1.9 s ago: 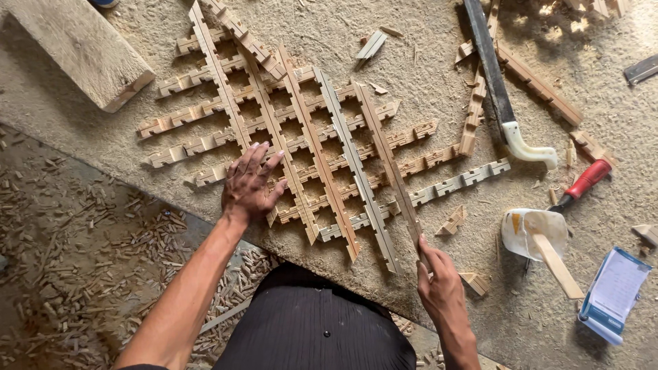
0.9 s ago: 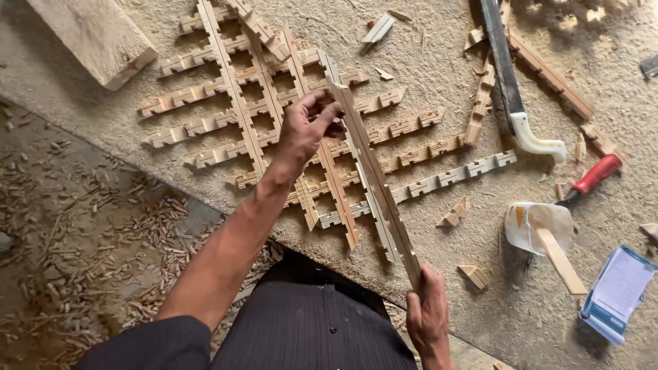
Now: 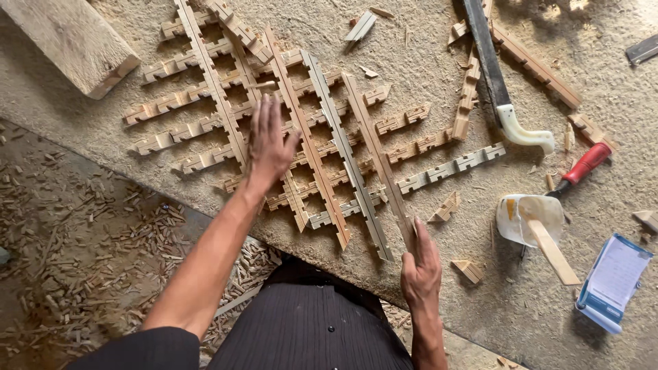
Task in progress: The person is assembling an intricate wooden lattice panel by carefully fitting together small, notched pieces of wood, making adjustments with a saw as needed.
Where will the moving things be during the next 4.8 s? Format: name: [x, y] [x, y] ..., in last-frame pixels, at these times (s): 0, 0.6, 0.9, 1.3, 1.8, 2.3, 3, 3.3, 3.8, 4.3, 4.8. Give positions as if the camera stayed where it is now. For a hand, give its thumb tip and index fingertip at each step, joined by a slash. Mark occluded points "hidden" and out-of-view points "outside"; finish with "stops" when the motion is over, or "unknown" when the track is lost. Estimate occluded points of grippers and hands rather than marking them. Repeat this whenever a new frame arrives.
brown grooved notched wooden strip: [379, 162] [382, 154] [383, 154] [378, 149] [372, 144] [361, 157] [374, 158] [382, 156] [413, 170] [449, 149] [451, 118]
left hand: [301, 132]/[274, 96] [304, 134]/[284, 104] [304, 133]/[284, 105] [303, 131]/[287, 104] [356, 115]/[355, 79] [370, 123]/[370, 92] [374, 132]/[377, 101] [354, 160]/[369, 133] [244, 208]/[247, 175] [239, 197]/[244, 182] [241, 178]/[236, 185]
right hand: [412, 256]/[422, 218] [408, 246]/[417, 215] [408, 238]/[420, 215] [406, 238]/[413, 212] [414, 236]/[417, 211] [456, 268]/[459, 249] [413, 256]/[427, 247] [407, 253]/[428, 241] [428, 255]/[440, 246] [462, 259]/[462, 251] [394, 196]/[425, 160]

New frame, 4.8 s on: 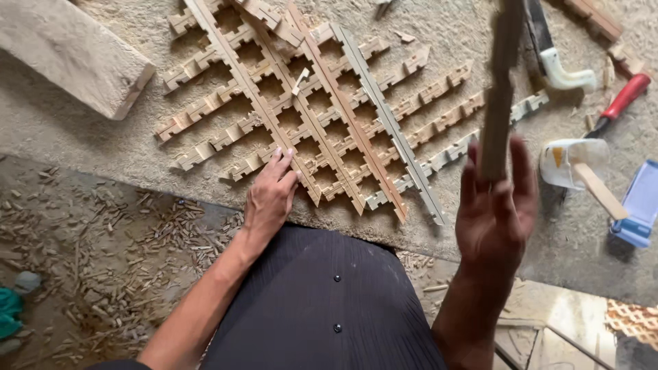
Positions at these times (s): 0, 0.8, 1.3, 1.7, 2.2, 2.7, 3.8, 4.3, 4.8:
brown grooved notched wooden strip: [502, 77] outside stops
thick rectangular wooden block: [74, 56] [74, 56] [74, 56] [74, 56] [74, 56] [74, 56] [74, 56] [74, 56] [70, 40]
left hand: [297, 177]/[292, 184] [298, 181]/[298, 176] [295, 189]/[298, 174] [300, 186]/[301, 178] [297, 190]/[301, 175] [300, 193]/[300, 170] outside outside outside
right hand: [506, 189]/[518, 142] [382, 204]/[390, 183] [371, 202]/[379, 182] [374, 209]/[378, 191] [418, 187]/[431, 173] [390, 191]/[398, 175] unknown

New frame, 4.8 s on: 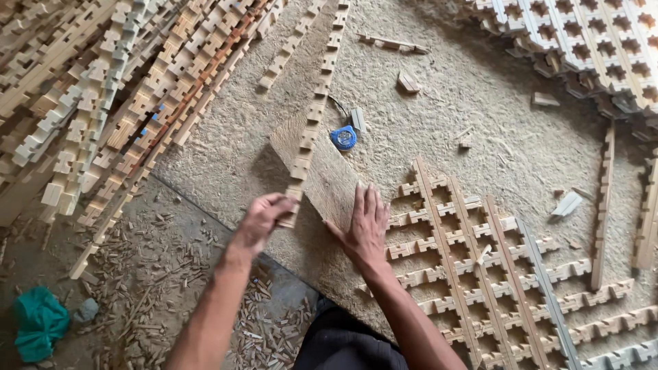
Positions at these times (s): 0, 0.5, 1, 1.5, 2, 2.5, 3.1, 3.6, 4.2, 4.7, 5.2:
long notched wooden strip: [322, 92] [362, 105] [378, 115] [395, 135] [405, 131] [409, 139] [459, 187] [490, 217] [491, 212] [505, 222] [553, 256]
thick rectangular wooden block: [321, 175] [325, 200] [332, 217] [404, 258] [401, 255] [403, 254] [417, 283] [483, 308] [486, 300] stops
left hand: [297, 200]/[297, 205] [352, 211]/[348, 213] [364, 222]/[365, 216] [397, 270]/[396, 267] [413, 269]/[407, 272] [410, 271]/[404, 273] [445, 295]/[437, 296] [507, 346]/[496, 350] [504, 326]/[515, 302] [512, 321]/[518, 302] [545, 344]/[553, 326]
right hand: [325, 225]/[361, 185] [331, 262]/[371, 215] [343, 277]/[382, 233] [416, 322]/[460, 274] [406, 315]/[453, 274] [411, 313]/[453, 274] [434, 334]/[473, 288] [499, 366]/[547, 332] [511, 341]/[527, 335] outside outside

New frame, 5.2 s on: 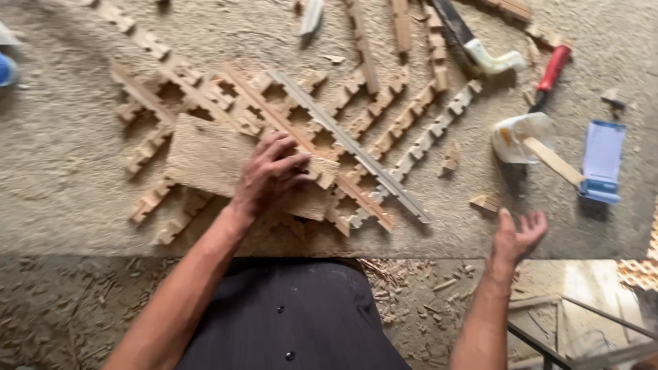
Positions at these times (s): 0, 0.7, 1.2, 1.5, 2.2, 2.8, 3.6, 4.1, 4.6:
long notched wooden strip: [200, 87] [217, 105] [222, 99] [217, 103] [209, 106] [216, 106] stops
hand saw with white handle: [460, 28] [460, 28] [460, 28] [459, 32] [349, 123] [331, 153] [329, 158] [325, 146] [323, 143]
left hand: [309, 179]/[307, 158] [304, 186]/[302, 165] [304, 184]/[305, 163] [308, 176]/[307, 153] [313, 171]/[307, 150] [313, 160]/[306, 144] stops
right hand: [503, 212]/[541, 212] [469, 195]/[475, 183] [418, 107]/[426, 90] [456, 71]/[485, 44] [377, 210]/[372, 208] [344, 216]/[341, 219] [339, 222]/[340, 224] [350, 209]/[341, 193] [343, 203]/[335, 189]

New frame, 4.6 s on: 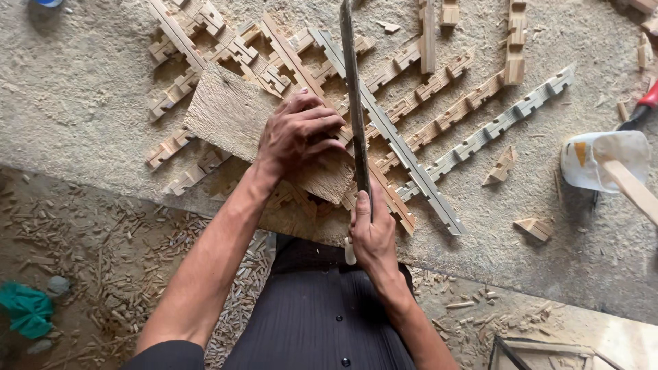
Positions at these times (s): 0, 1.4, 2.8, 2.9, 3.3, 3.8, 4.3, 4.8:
long notched wooden strip: [250, 62] [236, 56] [239, 54] [239, 57] [235, 54] [236, 49] [226, 44] [204, 62]
hand saw with white handle: [357, 123] [355, 119] [357, 122] [360, 155] [358, 139] [361, 150] [382, 143] [498, 143]
left hand: [343, 145]/[342, 120] [345, 152]/[346, 122] [348, 149]/[347, 127] [348, 149]/[347, 126] [348, 153]/[348, 128] [347, 155]/[350, 128] [345, 151]/[346, 128] [361, 197]/[359, 167]
right hand: [363, 193]/[358, 177] [363, 187]/[360, 169] [357, 200]/[360, 180] [363, 231]/[363, 210] [364, 219]/[364, 197] [367, 228]/[364, 207] [387, 226]/[391, 200] [467, 213]/[491, 198]

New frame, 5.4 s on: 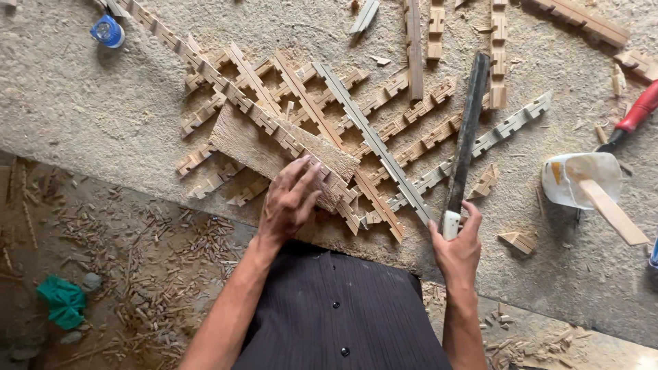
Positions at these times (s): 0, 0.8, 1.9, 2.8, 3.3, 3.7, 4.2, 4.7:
long notched wooden strip: [232, 95] [207, 74] [203, 73] [209, 79] [216, 86] [225, 92] [238, 101] [276, 123]
hand saw with white handle: [465, 149] [468, 159] [468, 159] [468, 159] [468, 159] [468, 159] [468, 159] [478, 155]
left hand: [320, 190]/[319, 166] [298, 167]/[302, 142] [292, 190]/[287, 157] [260, 162]/[255, 131] [256, 155]/[244, 118] [256, 140]/[242, 107] [255, 122]/[253, 117] [260, 123]/[254, 118]
right hand: [429, 227]/[463, 204] [376, 215]/[392, 201] [346, 209]/[349, 199] [369, 232]/[371, 222] [409, 251]/[413, 241] [440, 258]/[443, 251] [447, 245]/[456, 237] [474, 224]/[490, 199]

